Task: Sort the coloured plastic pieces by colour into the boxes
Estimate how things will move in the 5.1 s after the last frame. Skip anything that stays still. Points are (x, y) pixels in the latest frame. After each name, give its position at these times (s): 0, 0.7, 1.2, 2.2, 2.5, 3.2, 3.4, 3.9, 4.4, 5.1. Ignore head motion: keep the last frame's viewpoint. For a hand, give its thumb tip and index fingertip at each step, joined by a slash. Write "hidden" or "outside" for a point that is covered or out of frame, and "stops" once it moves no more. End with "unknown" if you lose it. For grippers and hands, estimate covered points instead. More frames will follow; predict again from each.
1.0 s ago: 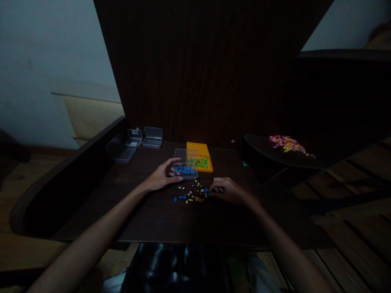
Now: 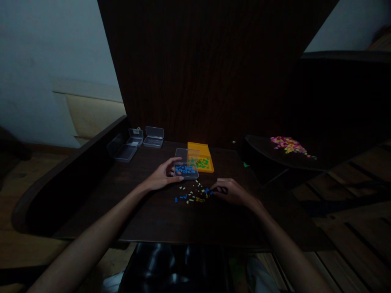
small blue plastic piece: (210, 192) (211, 192) (209, 184) (183, 173) hidden hidden hidden hidden hidden hidden
right hand: (214, 193)/(211, 192) (214, 195)/(213, 194) (212, 188)/(211, 186) (183, 177)/(180, 174) (196, 174)/(195, 174) (208, 191)/(208, 192) (207, 191)/(207, 192) (211, 187)/(208, 187) (211, 190)/(208, 189) (211, 192)/(209, 188)

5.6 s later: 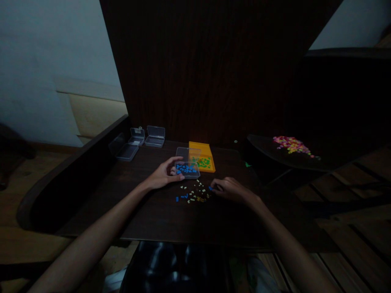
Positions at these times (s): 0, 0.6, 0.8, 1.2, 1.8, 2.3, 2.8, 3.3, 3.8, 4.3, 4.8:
small blue plastic piece: (210, 188) (210, 188) (210, 188) (210, 188) (210, 185) (189, 173) hidden hidden hidden hidden hidden
right hand: (214, 191)/(211, 190) (215, 194)/(212, 192) (215, 193)/(212, 192) (213, 189)/(211, 187) (212, 187)/(210, 185) (191, 175)/(189, 172) (185, 178)/(185, 174) (185, 174)/(183, 171) (187, 176)/(181, 175) (191, 175)/(182, 176) (192, 170)/(185, 170)

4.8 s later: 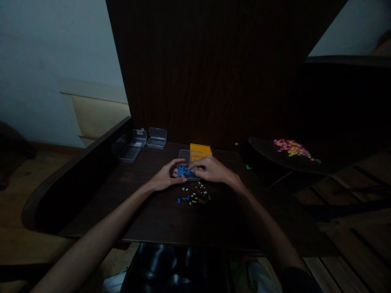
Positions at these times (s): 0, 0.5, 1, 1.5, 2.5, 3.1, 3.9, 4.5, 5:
small blue plastic piece: (188, 199) (188, 199) (188, 199) (188, 199) (188, 199) (188, 198) (189, 194) (188, 195) (191, 189)
right hand: (193, 172)/(187, 172) (193, 197)/(188, 200) (193, 198)/(188, 200) (191, 195)/(189, 197) (193, 198)/(189, 197) (190, 200)/(189, 201) (191, 199)/(190, 195) (191, 198)/(190, 195) (193, 192)/(192, 187)

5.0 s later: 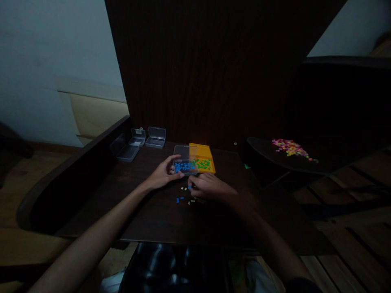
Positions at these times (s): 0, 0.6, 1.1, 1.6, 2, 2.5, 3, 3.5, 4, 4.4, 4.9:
clear plastic box with blue pieces: (186, 163) (189, 170) (189, 170) (189, 170) (188, 169) (186, 164) (186, 164) (186, 166) stops
small blue plastic piece: (190, 188) (185, 175) hidden hidden hidden hidden hidden hidden hidden hidden hidden
small blue plastic piece: (182, 198) (182, 198) (182, 198) (182, 198) (182, 198) (182, 197) (183, 197) (183, 179) hidden hidden hidden
left hand: (184, 176)/(181, 157) (185, 185)/(188, 165) (184, 185)/(188, 164) (184, 184)/(187, 164) (184, 183)/(186, 163) (183, 176)/(181, 157) (183, 176)/(182, 158) (184, 181)/(184, 161) (184, 184)/(186, 163) stops
right hand: (192, 191)/(190, 186) (185, 181)/(186, 177) (186, 180)/(184, 178) (186, 175)/(184, 174) (188, 172)/(184, 172) (187, 198)/(182, 200) (187, 200)/(184, 200) (188, 180)/(185, 180) (187, 176)/(186, 177) stops

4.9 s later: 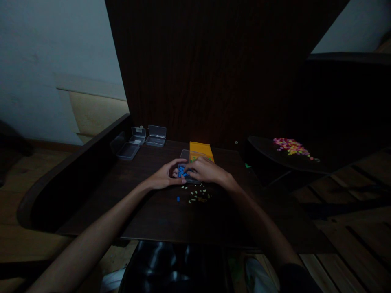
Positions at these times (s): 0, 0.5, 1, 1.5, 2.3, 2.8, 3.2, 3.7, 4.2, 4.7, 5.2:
right hand: (189, 174)/(185, 174) (188, 180)/(183, 179) (184, 199)/(178, 202) (184, 197)/(182, 197) (189, 181)/(190, 182) (190, 181)/(190, 183) (191, 181)/(193, 183) (189, 180)/(188, 181) (189, 177)/(186, 178) (187, 178)/(186, 178) (192, 173)/(188, 170)

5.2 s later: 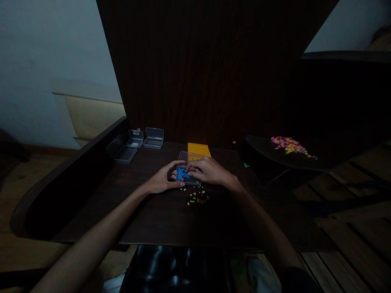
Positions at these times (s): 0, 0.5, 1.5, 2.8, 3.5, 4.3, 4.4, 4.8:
right hand: (190, 174)/(187, 172) (207, 199)/(205, 199) (213, 212)/(204, 206) (204, 194)/(204, 198) (204, 174)/(204, 177) (186, 173)/(185, 172) (185, 172)/(183, 172) (185, 175)/(182, 177)

